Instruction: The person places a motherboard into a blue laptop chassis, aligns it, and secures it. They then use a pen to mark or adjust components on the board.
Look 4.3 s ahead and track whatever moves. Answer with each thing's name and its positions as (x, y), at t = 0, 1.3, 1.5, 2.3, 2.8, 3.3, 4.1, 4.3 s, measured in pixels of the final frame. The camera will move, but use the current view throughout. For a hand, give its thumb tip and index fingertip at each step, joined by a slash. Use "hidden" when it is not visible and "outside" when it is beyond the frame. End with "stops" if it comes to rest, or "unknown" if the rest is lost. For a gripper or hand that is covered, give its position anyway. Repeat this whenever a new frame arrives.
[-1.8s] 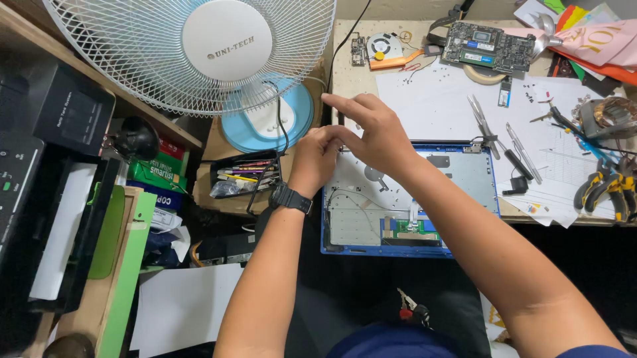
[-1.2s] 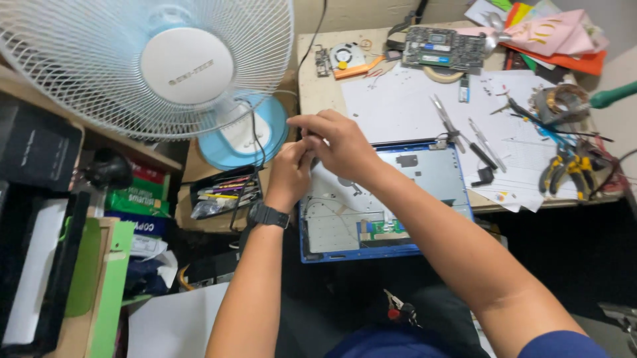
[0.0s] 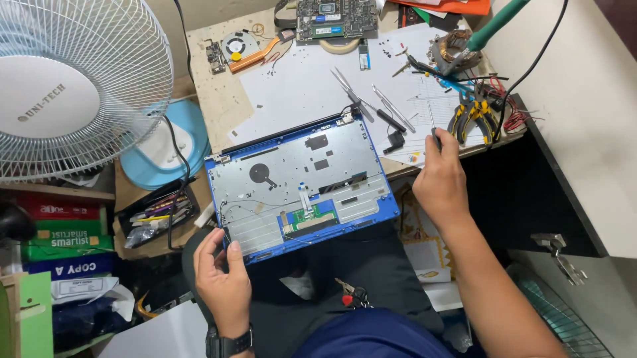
small black laptop speaker: (395, 141) (415, 109) (412, 117) (387, 206) (386, 205) (392, 205) (384, 206) (386, 205)
left hand: (234, 244)/(221, 232) (233, 239)/(222, 227) (238, 236)/(226, 224) (356, 233)/(356, 213) (370, 234)/(371, 216) (377, 225)/(375, 213) stops
right hand: (429, 163)/(429, 137) (422, 107)/(415, 101) (420, 121)/(411, 106) (386, 221)/(384, 201) (389, 222)/(385, 206) (402, 214)/(398, 189) (392, 217)/(394, 207) (393, 217)/(394, 208)

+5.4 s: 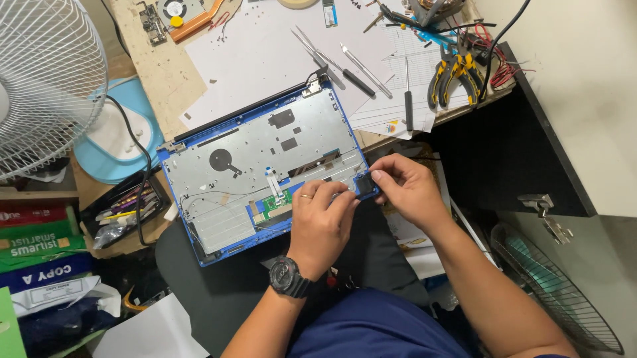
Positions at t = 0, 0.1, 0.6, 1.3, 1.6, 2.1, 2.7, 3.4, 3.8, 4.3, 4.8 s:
left hand: (354, 203)/(352, 197) (353, 203)/(351, 195) (353, 203)/(352, 197) (354, 205)/(352, 198) (354, 205)/(352, 199) (345, 219)/(341, 203) (361, 243)/(363, 235) (264, 265)/(266, 245) (215, 247)/(222, 242) (217, 247)/(223, 244) (192, 236)/(188, 231)
right hand: (374, 174)/(371, 171) (374, 174)/(370, 171) (371, 170)/(371, 167) (371, 169)/(370, 167) (368, 179)/(368, 173) (368, 181)/(367, 165) (366, 195)/(365, 166) (374, 188)/(371, 161) (271, 234)/(263, 222) (280, 228)/(275, 217) (287, 211)/(280, 206)

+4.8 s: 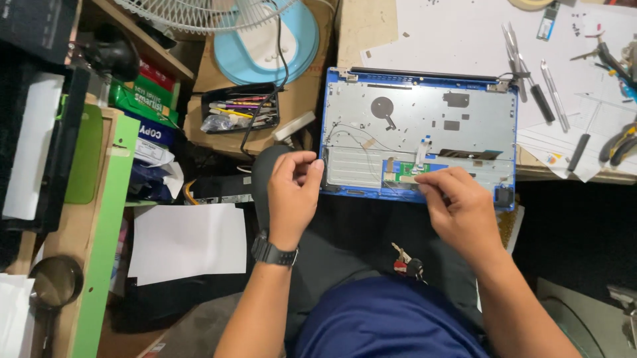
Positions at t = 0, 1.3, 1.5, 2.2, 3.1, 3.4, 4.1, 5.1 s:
left hand: (318, 163)/(314, 157) (321, 148)/(312, 145) (316, 146)/(304, 129) (336, 140)/(332, 130) (308, 133)/(305, 121) (309, 131)/(299, 115) (391, 164)/(388, 149) (417, 177)/(429, 139)
right hand: (423, 186)/(420, 178) (369, 187)/(374, 181) (365, 192)/(363, 177) (344, 201)/(339, 190) (428, 156)/(426, 132) (425, 156)/(425, 130) (533, 93)/(527, 81) (497, 189)/(497, 164)

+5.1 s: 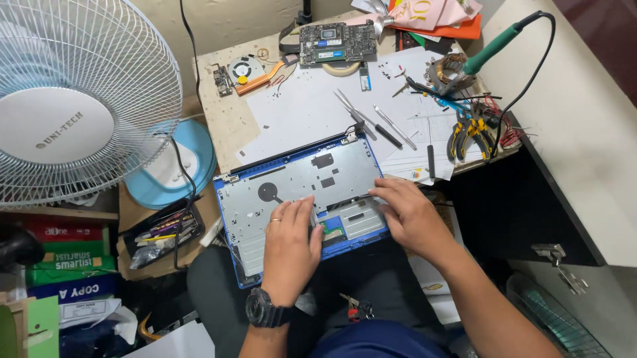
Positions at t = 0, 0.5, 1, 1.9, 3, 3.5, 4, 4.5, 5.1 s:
left hand: (318, 228)/(311, 196) (324, 226)/(313, 190) (325, 225)/(313, 189) (323, 226)/(307, 189) (289, 220)/(281, 197) (315, 199)/(305, 178) (305, 209)/(302, 194) (305, 210)/(302, 195) (306, 222)/(309, 201)
right hand: (385, 209)/(374, 191) (381, 203)/(378, 189) (382, 202)/(378, 185) (387, 185)/(376, 176) (392, 196)/(383, 190) (365, 199)/(355, 193) (324, 209)/(313, 189) (320, 213)/(319, 208) (329, 213)/(316, 203)

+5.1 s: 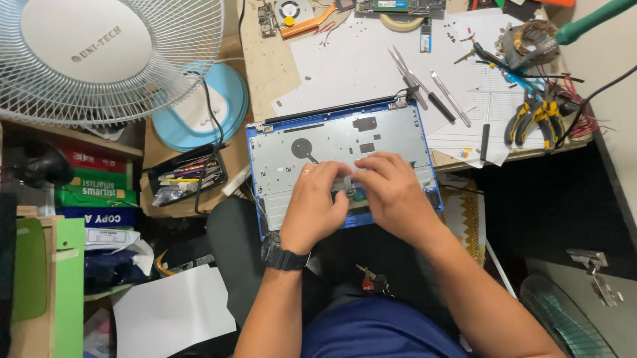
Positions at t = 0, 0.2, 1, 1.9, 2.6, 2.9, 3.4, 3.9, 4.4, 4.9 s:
laptop motherboard: (400, 5) (400, 5) (400, 5) (400, 5) (400, 5) (400, 5) (400, 5) (400, 5) (400, 5) outside
left hand: (340, 192)/(347, 171) (354, 190)/(351, 160) (372, 184)/(377, 177) (379, 165)/(368, 165) (380, 176)/(377, 174) (380, 177)/(379, 173) (374, 174)/(369, 172) (369, 178)/(362, 173) (311, 196)/(306, 186) (298, 196)/(293, 189)
right hand: (366, 187)/(355, 174) (408, 165)/(394, 146) (411, 182)/(409, 169) (403, 159)/(408, 157) (456, 158)/(447, 151) (451, 164)/(443, 154) (459, 160)/(452, 149) (441, 142)/(436, 131) (453, 39)/(448, 35) (439, 4)/outside

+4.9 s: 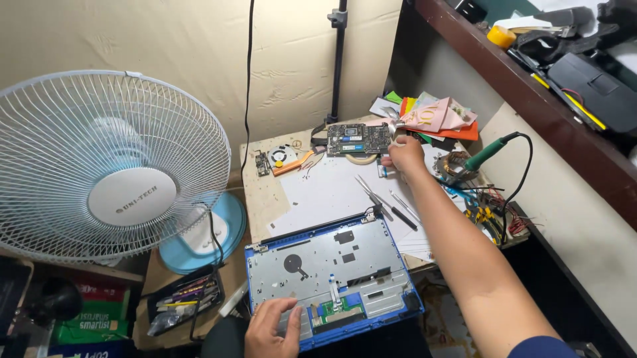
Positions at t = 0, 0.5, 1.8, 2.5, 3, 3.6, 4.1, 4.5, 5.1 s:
laptop motherboard: (358, 139) (360, 138) (334, 209) (329, 242) (299, 242) (307, 246) (343, 242) (349, 241) (355, 232)
left hand: (297, 309)/(292, 302) (297, 310)/(295, 304) (309, 282)/(300, 262) (291, 269)/(298, 260) (265, 274)/(270, 265) (275, 274)/(279, 265) (309, 256)/(315, 250) (315, 255)/(321, 248) (340, 289)/(330, 269)
right hand: (390, 145)/(396, 139) (389, 141)/(389, 143) (378, 214)/(373, 218) (374, 246)/(364, 245) (393, 250)/(384, 245) (399, 242)/(393, 237) (366, 226)/(354, 207) (356, 222)/(344, 207) (362, 213)/(350, 202)

